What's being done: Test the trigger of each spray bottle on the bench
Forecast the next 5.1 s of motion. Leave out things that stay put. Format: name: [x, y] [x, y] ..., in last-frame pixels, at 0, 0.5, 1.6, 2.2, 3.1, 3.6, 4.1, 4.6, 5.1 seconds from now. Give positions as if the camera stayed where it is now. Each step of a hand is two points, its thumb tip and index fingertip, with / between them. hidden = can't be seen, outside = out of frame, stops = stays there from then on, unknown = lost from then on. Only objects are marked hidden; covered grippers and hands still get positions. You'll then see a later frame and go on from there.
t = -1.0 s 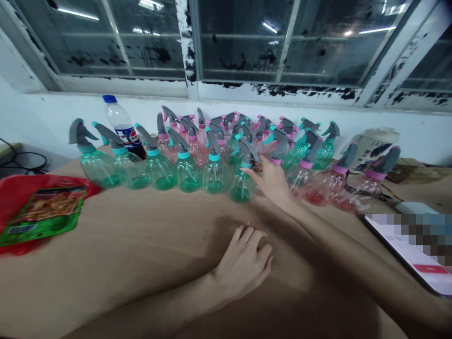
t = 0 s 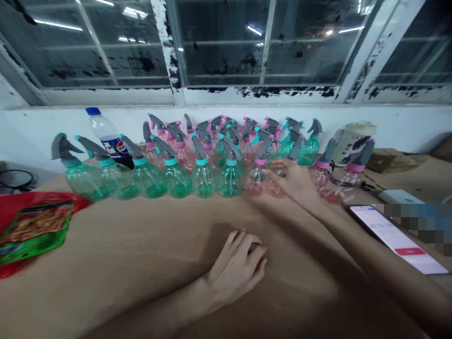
pink spray bottle: [256, 176] [261, 179] [361, 252] [327, 226] [327, 226] [315, 227] [326, 226] stops
left hand: [263, 261]/[266, 255] [259, 253]/[263, 247] unknown
right hand: [265, 170]/[268, 165] [256, 172]/[263, 169] [319, 245]/[302, 207] [298, 210]/[295, 206] [299, 218]/[290, 200] [289, 219]/[280, 202] [297, 213]/[294, 211] [295, 213]/[285, 194] [294, 215]/[289, 205]

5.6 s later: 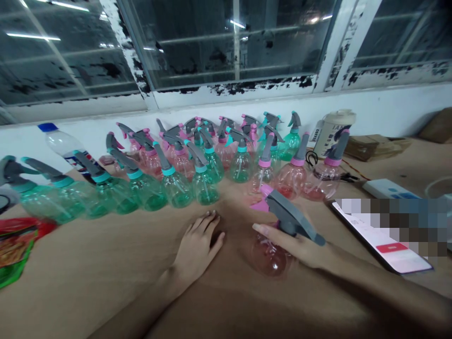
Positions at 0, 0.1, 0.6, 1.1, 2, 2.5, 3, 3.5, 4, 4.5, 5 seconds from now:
pink spray bottle: [272, 247] [272, 247] [276, 249] [275, 248] [274, 249] [276, 250] [276, 251] [281, 257] [279, 260] [278, 263] [246, 213]
right hand: [257, 227]/[260, 225] [258, 227]/[265, 232] [260, 226]/[255, 217] [257, 229]/[256, 220] [259, 228]/[253, 215] [258, 232]/[254, 219] [258, 231]/[257, 224] [262, 231]/[266, 233] unknown

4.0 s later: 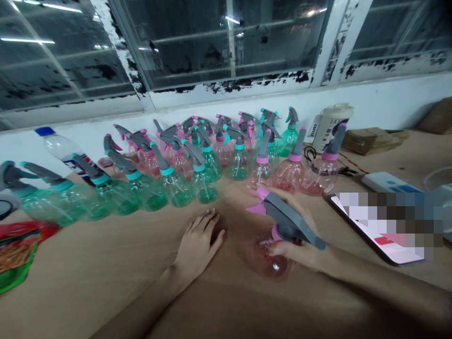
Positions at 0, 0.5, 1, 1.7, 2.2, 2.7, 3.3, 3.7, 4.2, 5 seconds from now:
pink spray bottle: [276, 252] [275, 254] [246, 207] [231, 180] stops
pink spray bottle: [261, 174] [261, 174] [261, 174] [261, 174] [261, 174] [257, 175] [262, 253] [261, 287] [261, 290] [250, 257]
left hand: [222, 230]/[221, 217] [220, 231]/[219, 217] [221, 231]/[219, 217] [221, 231]/[219, 217] [221, 230]/[220, 217] [220, 229]/[220, 217] [237, 252]/[234, 224] [254, 309]/[251, 243] [258, 313]/[255, 246] [237, 250]/[235, 225]

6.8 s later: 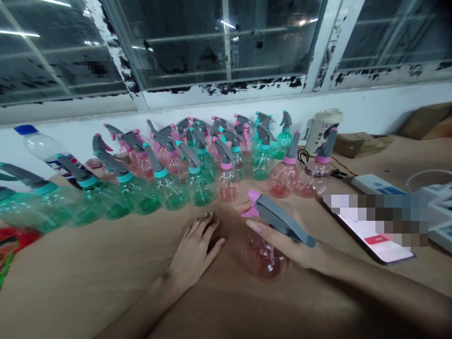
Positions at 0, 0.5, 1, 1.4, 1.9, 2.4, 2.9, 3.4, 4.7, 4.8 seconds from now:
pink spray bottle: [266, 250] [269, 252] [266, 248] [269, 234] [272, 222] [275, 229] [272, 234] stops
right hand: [251, 225]/[241, 213] [251, 221]/[270, 235] [250, 223]/[242, 213] [254, 207]/[249, 202] [259, 193]/[254, 186] [264, 196]/[265, 203] [257, 206]/[256, 205] [256, 202]/[263, 206] [254, 206]/[260, 210] [257, 205]/[266, 213]

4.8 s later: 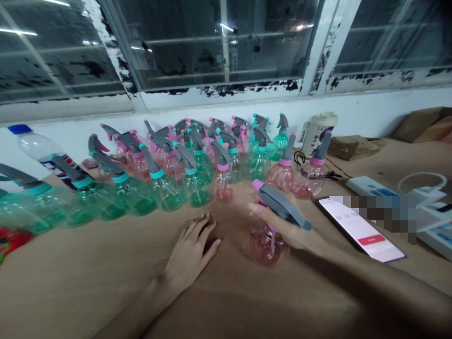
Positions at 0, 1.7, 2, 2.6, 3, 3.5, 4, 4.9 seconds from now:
pink spray bottle: [267, 238] [267, 238] [266, 239] [265, 229] [254, 189] [252, 181] stops
pink spray bottle: [280, 176] [280, 176] [280, 176] [280, 176] [280, 176] [280, 176] [278, 179] [306, 224]
right hand: [252, 207]/[261, 214] [250, 221]/[253, 207] [254, 232]/[251, 201] [264, 223]/[269, 202] [250, 179]/[258, 177] [255, 177]/[264, 166] [279, 170]/[289, 164] [302, 210]/[296, 179]

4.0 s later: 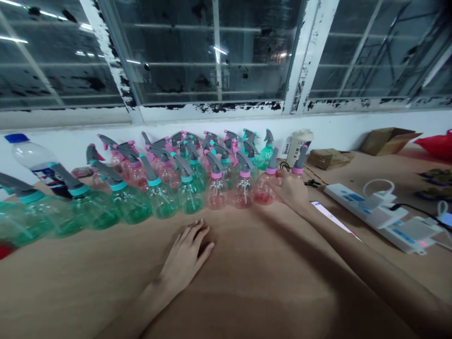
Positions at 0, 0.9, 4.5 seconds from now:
pink spray bottle: [266, 186] [289, 221] [257, 207]
right hand: [267, 179]/[276, 173] [285, 212]/[280, 185] [254, 206]/[260, 214]

